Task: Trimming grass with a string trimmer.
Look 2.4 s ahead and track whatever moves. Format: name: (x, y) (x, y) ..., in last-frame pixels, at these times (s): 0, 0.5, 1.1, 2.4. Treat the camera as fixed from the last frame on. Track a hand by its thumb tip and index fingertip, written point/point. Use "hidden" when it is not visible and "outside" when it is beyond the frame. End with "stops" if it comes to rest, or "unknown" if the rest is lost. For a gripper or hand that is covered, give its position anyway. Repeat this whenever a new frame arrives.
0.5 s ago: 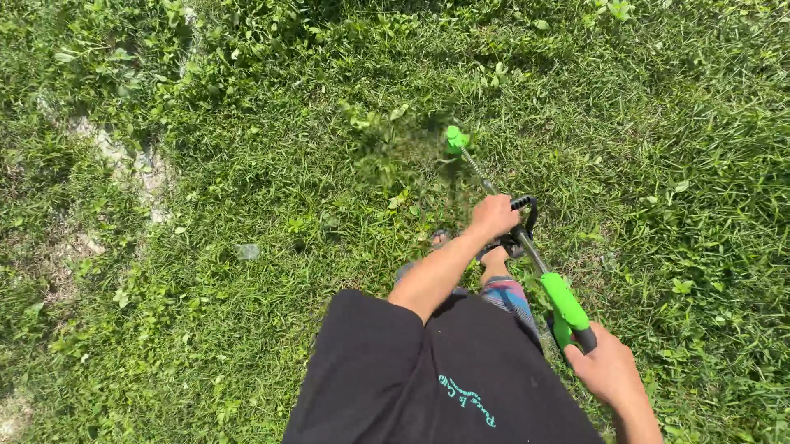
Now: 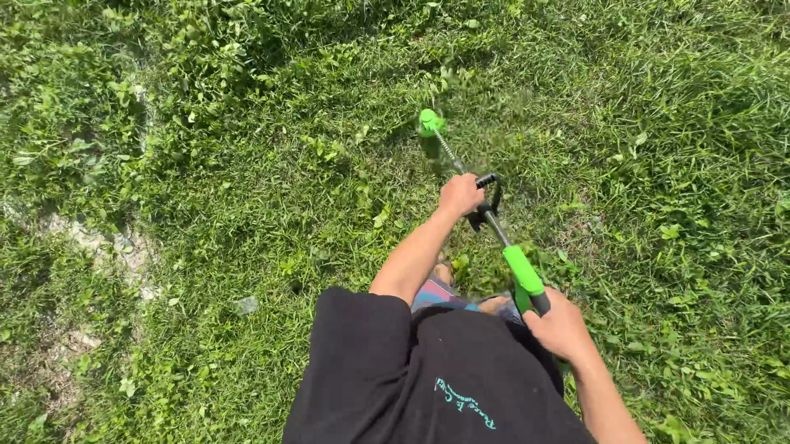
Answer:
green string trimmer: (491, 220) (526, 247) (665, 322) outside
left hand: (481, 191)/(476, 186) (521, 217)/(510, 213) (652, 297)/(639, 288) outside/(786, 305)
right hand: (528, 313)/(531, 294) (561, 348)/(564, 332) outside/(683, 429) (744, 412)/(753, 417)

